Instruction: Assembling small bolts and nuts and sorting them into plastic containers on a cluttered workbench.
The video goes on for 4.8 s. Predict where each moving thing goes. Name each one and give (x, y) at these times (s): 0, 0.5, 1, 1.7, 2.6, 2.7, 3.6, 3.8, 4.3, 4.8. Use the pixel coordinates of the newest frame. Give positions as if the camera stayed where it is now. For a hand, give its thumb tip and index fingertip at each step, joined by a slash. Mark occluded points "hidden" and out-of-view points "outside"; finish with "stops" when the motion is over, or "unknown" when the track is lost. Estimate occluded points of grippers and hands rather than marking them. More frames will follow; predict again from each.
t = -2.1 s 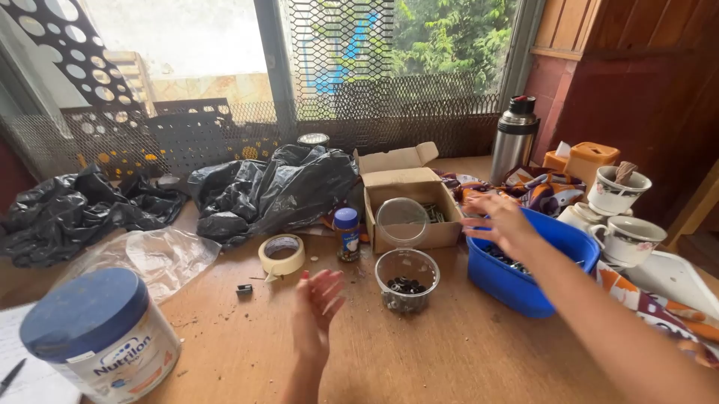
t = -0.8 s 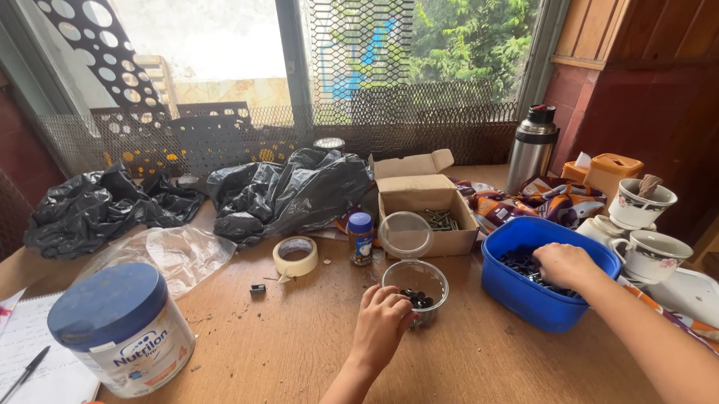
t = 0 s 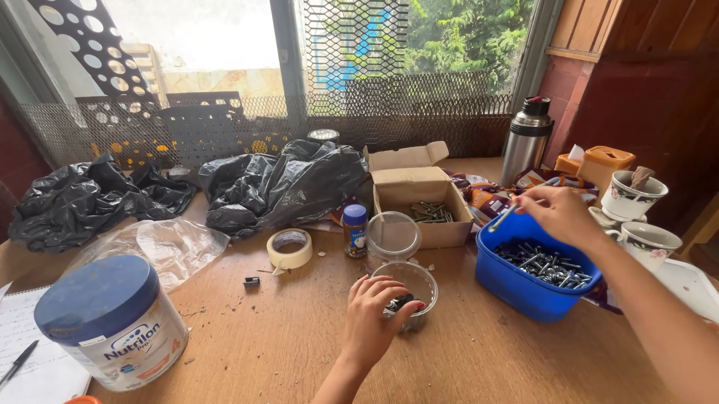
long silver bolt: (501, 218) (377, 278) (397, 279) stops
left hand: (421, 305)/(408, 298) (386, 281)/(388, 280) (389, 287)/(393, 283) stops
right hand: (520, 199)/(513, 208) (387, 276)/(380, 267) (412, 283)/(403, 270) (415, 272)/(412, 296) (409, 285)/(408, 277) (411, 281)/(407, 285) (409, 291)/(408, 273) (411, 283)/(408, 288) (410, 283)/(406, 280) (410, 286)/(410, 279)

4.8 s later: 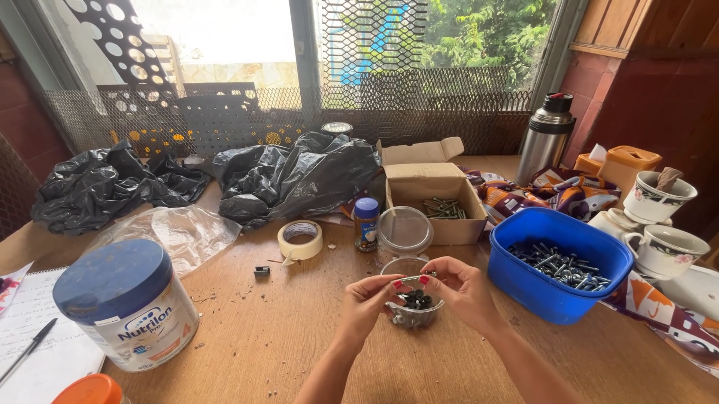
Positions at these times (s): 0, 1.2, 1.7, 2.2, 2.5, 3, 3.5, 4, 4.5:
right hand: (422, 281)/(422, 274) (419, 288)/(416, 271) (418, 289)/(419, 267) (416, 289)/(417, 272) (421, 278)/(421, 291) (420, 285)/(421, 275) stops

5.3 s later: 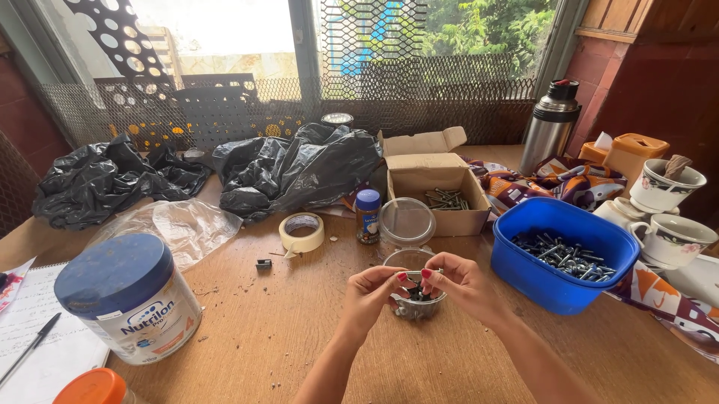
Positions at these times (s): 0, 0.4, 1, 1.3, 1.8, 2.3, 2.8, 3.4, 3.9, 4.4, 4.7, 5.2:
small dark nut: hidden (423, 271) (422, 269) (418, 270) (411, 272) (410, 280) stops
left hand: (403, 276)/(409, 273) (401, 274)/(407, 270) (402, 274)/(408, 271) (405, 280)/(412, 274) (411, 283)/(409, 267) stops
right hand: (423, 274)/(420, 278) (418, 283)/(420, 265) (420, 278)/(420, 268) (427, 264)/(433, 296) (425, 268)/(421, 286) (423, 272)/(422, 289) (424, 270)/(415, 288) (421, 270)/(414, 292) (422, 271)/(416, 290) (424, 266)/(422, 294) (419, 278)/(418, 276) (422, 273)/(415, 277)

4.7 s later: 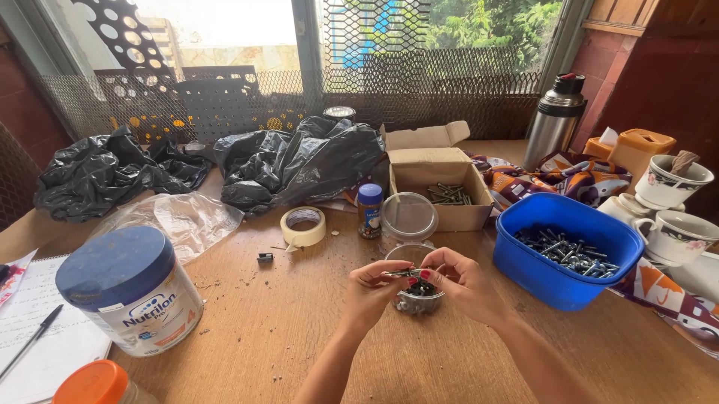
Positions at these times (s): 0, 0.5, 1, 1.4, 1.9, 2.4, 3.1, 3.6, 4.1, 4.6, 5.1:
right hand: (422, 274)/(420, 272) (425, 269)/(417, 273) (429, 261)/(421, 283) (425, 270)/(420, 261) (425, 278)/(424, 265) (425, 263)/(419, 268) (425, 265)/(424, 280) (431, 257)/(426, 286) (429, 273)/(429, 264) (425, 268)/(421, 279) (430, 260)/(434, 295)

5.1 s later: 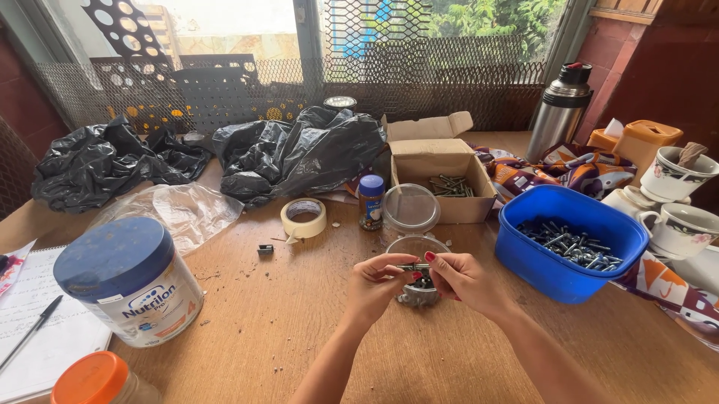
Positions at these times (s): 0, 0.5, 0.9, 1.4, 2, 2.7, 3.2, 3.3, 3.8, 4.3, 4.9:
right hand: (431, 252)/(435, 287) (427, 259)/(419, 265) (426, 260)/(421, 266) (430, 252)/(429, 283) (430, 251)/(429, 286) (436, 250)/(434, 285) (428, 265)/(425, 261) (431, 252)/(425, 277) (428, 266)/(428, 264) (430, 265)/(430, 262) (427, 257)/(423, 270)

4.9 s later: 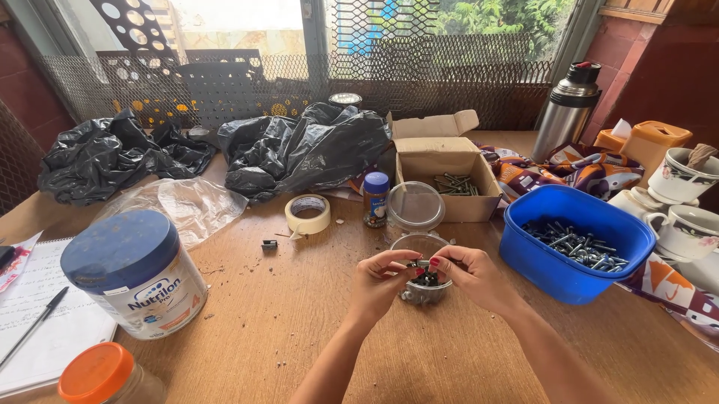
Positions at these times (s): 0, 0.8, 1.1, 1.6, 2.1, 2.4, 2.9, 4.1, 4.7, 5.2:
long silver bolt: (428, 263) (440, 237) (461, 218) hidden hidden hidden hidden hidden hidden hidden
silver bolt with dark nut: hidden hidden hidden hidden hidden hidden (542, 199) (427, 255) stops
left hand: (423, 273)/(421, 255) (417, 275)/(419, 263) (422, 277)/(421, 264) (420, 271)/(420, 264) (423, 275)/(423, 269) (424, 276)/(423, 269) (426, 275)/(423, 269) (415, 257)/(416, 255) (425, 266)/(423, 257) (420, 261)/(416, 254)
right hand: (432, 256)/(428, 269) (450, 247)/(447, 243) (463, 234)/(460, 229) (473, 179)/(475, 169) (564, 221)/(559, 221) (566, 235)/(560, 234) (552, 198)/(547, 200) (440, 264)/(431, 249) (447, 249)/(443, 266) (442, 263)/(442, 246)

